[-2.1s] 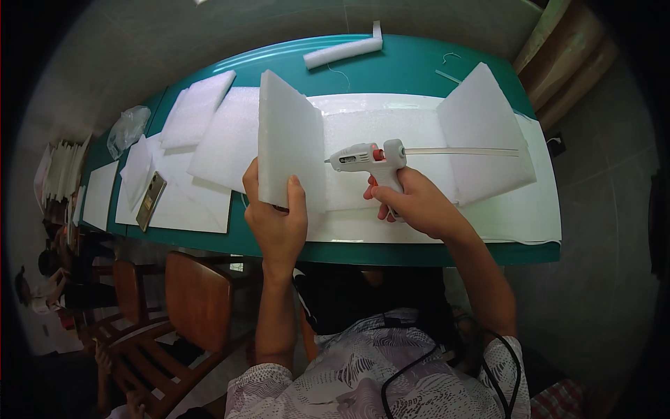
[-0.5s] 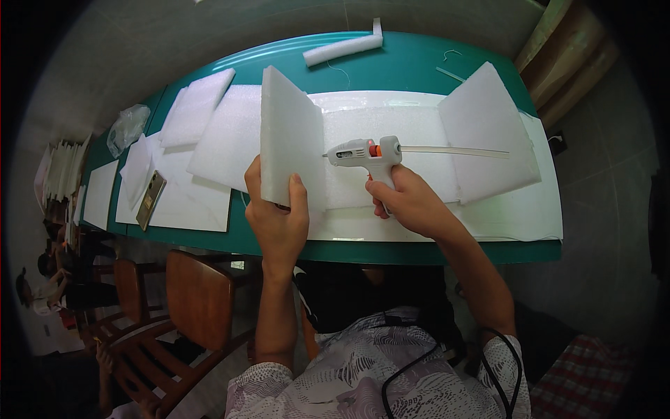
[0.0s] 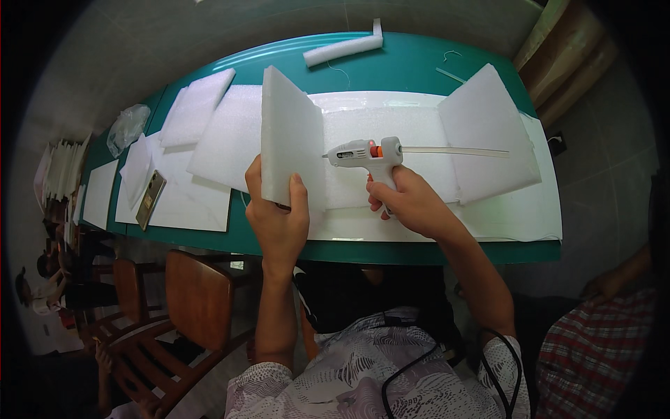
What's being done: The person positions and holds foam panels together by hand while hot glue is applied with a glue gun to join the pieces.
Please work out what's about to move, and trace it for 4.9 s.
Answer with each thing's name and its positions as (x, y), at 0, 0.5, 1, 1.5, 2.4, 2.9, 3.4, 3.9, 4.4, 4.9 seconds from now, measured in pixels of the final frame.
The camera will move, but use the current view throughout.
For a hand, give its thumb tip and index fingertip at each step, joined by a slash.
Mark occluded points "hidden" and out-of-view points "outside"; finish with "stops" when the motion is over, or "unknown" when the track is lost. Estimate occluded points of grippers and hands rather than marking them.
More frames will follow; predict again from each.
white hot glue gun: (372, 156) (370, 156) (368, 159) (369, 158) (383, 153) (374, 122) (367, 121) stops
right hand: (370, 184)/(370, 185) (370, 184)/(368, 184) (367, 185)/(367, 184) (367, 185)/(368, 187) (379, 184)/(375, 177) (368, 150)/(367, 146) (362, 147)/(362, 145) stops

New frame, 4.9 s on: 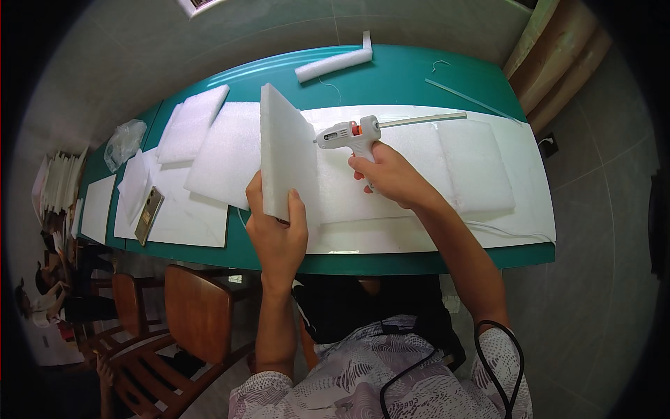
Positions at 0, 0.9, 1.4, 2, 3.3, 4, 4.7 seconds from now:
white hot glue gun: (355, 136) (356, 137) (358, 135) (354, 137) (387, 140) (390, 148) (390, 149)
white foam panel: (289, 155) (291, 154) (295, 152) (294, 152) (302, 150) (299, 148) (296, 151)
right hand: (352, 159)/(354, 158) (355, 162)/(354, 159) (355, 160)/(355, 157) (350, 164)/(349, 159) (381, 164)/(379, 161) (387, 171)/(383, 166) (384, 172)/(381, 167)

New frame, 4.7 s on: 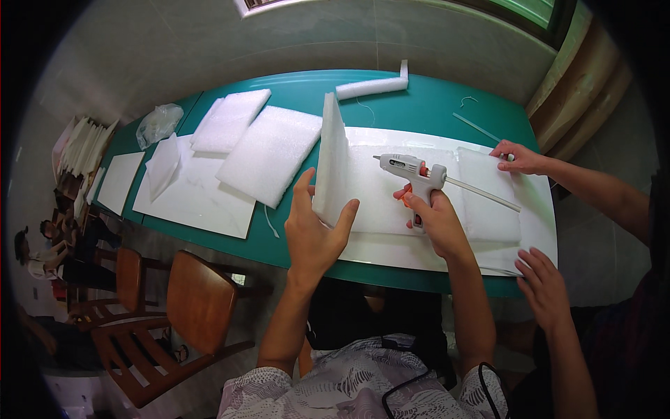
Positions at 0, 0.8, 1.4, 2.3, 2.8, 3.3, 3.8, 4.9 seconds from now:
white hot glue gun: (416, 173) (417, 173) (411, 174) (406, 215) (394, 220) (391, 219) (385, 205) (431, 235)
white foam panel: (489, 195) (489, 195) (489, 195) (489, 195) (489, 195) (489, 195) (489, 195) (473, 167)
left hand: (354, 202)/(314, 169) (345, 203)/(303, 172) (353, 210)/(300, 175) (375, 279)/(355, 254) (409, 277)/(396, 234) (406, 253)/(398, 232) (392, 236)/(396, 211) (437, 267)/(433, 257)
right hand: (407, 193)/(405, 188) (407, 193)/(404, 188) (404, 196)/(401, 192) (398, 242)/(399, 231) (395, 262)/(404, 225) (396, 273)/(409, 221) (504, 196)/(520, 163) (496, 180)/(495, 144)

